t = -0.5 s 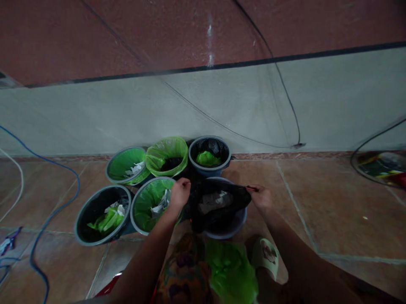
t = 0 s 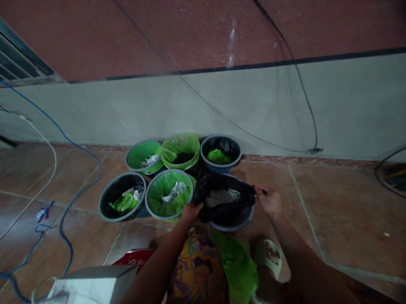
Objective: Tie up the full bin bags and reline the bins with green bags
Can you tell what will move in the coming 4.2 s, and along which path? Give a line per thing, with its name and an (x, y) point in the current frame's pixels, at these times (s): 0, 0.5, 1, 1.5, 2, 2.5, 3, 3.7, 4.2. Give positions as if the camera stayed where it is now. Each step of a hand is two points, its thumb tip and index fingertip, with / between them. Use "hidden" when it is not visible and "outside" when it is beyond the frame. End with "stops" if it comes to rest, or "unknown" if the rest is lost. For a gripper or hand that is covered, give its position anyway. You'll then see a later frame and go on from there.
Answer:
black bin bag with red drawstring: (225, 199) (225, 201) (231, 209) (231, 208) (227, 211) (224, 209) stops
left hand: (202, 206)/(200, 214) (196, 201)/(198, 202) (226, 185)/(226, 187) (231, 186)/(234, 175) (226, 180)/(231, 180) (220, 192)/(225, 188) (214, 182)/(218, 190) (217, 181)/(219, 188) (227, 192)/(227, 198)
right hand: (256, 188)/(253, 188) (253, 185)/(250, 188) (238, 179)/(235, 183) (240, 172)/(236, 176) (229, 187)/(226, 180) (221, 180)/(221, 190) (247, 203)/(246, 199) (223, 190)/(226, 198) (218, 173)/(219, 185)

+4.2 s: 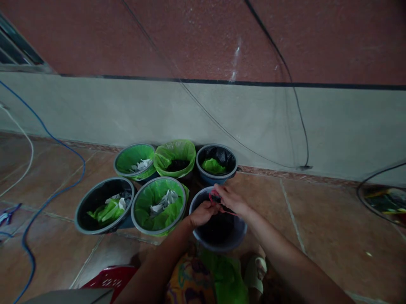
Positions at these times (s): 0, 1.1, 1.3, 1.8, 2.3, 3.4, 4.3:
left hand: (222, 208)/(222, 215) (215, 208)/(223, 204) (216, 205)/(219, 205) (211, 204)/(212, 209) (212, 199)/(211, 205) (220, 203)/(216, 206) (213, 206)/(214, 204)
right hand: (214, 187)/(214, 200) (219, 207)/(213, 207) (219, 206)/(212, 205) (225, 200)/(222, 203) (219, 195)/(219, 202) (219, 205)/(213, 206) (220, 204)/(216, 205)

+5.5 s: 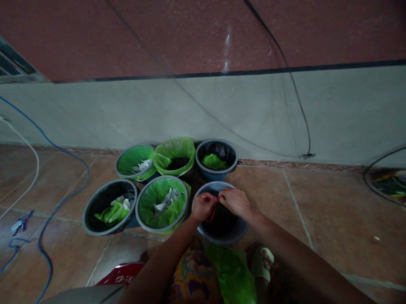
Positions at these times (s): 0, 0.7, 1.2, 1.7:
left hand: (217, 199)/(216, 201) (211, 201)/(212, 200) (210, 213)/(215, 209) (210, 204)/(218, 201)
right hand: (221, 197)/(221, 201) (228, 199)/(223, 197) (218, 215)/(215, 205) (221, 203)/(214, 199)

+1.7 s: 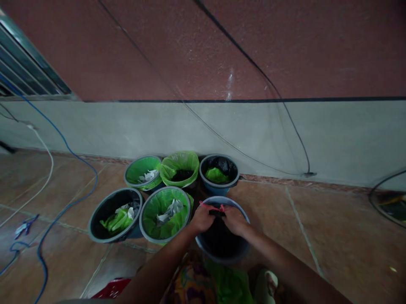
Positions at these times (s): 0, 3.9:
black bin bag with red drawstring: (221, 234) (249, 191)
left hand: (212, 216)/(220, 214) (229, 303)/(225, 268)
right hand: (223, 217)/(216, 212) (264, 267)/(264, 276)

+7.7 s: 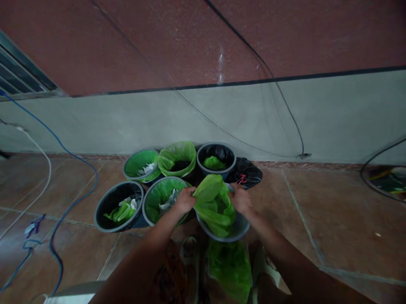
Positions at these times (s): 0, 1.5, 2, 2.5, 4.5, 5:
green bin bag: (214, 204) (233, 201) (227, 206) (225, 209) (226, 205) (225, 205)
left hand: (195, 201)/(199, 200) (216, 199)/(219, 199) (201, 207)/(201, 202) (220, 201)/(221, 190) (200, 191)/(202, 185) (206, 216)/(210, 216)

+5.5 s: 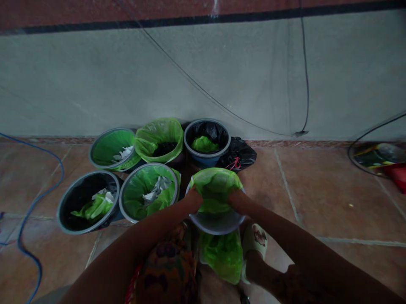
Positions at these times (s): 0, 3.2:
green bin bag: (215, 190) (217, 200)
left hand: (197, 210)/(198, 208) (233, 249)/(225, 228)
right hand: (231, 204)/(231, 209) (245, 224)/(243, 223)

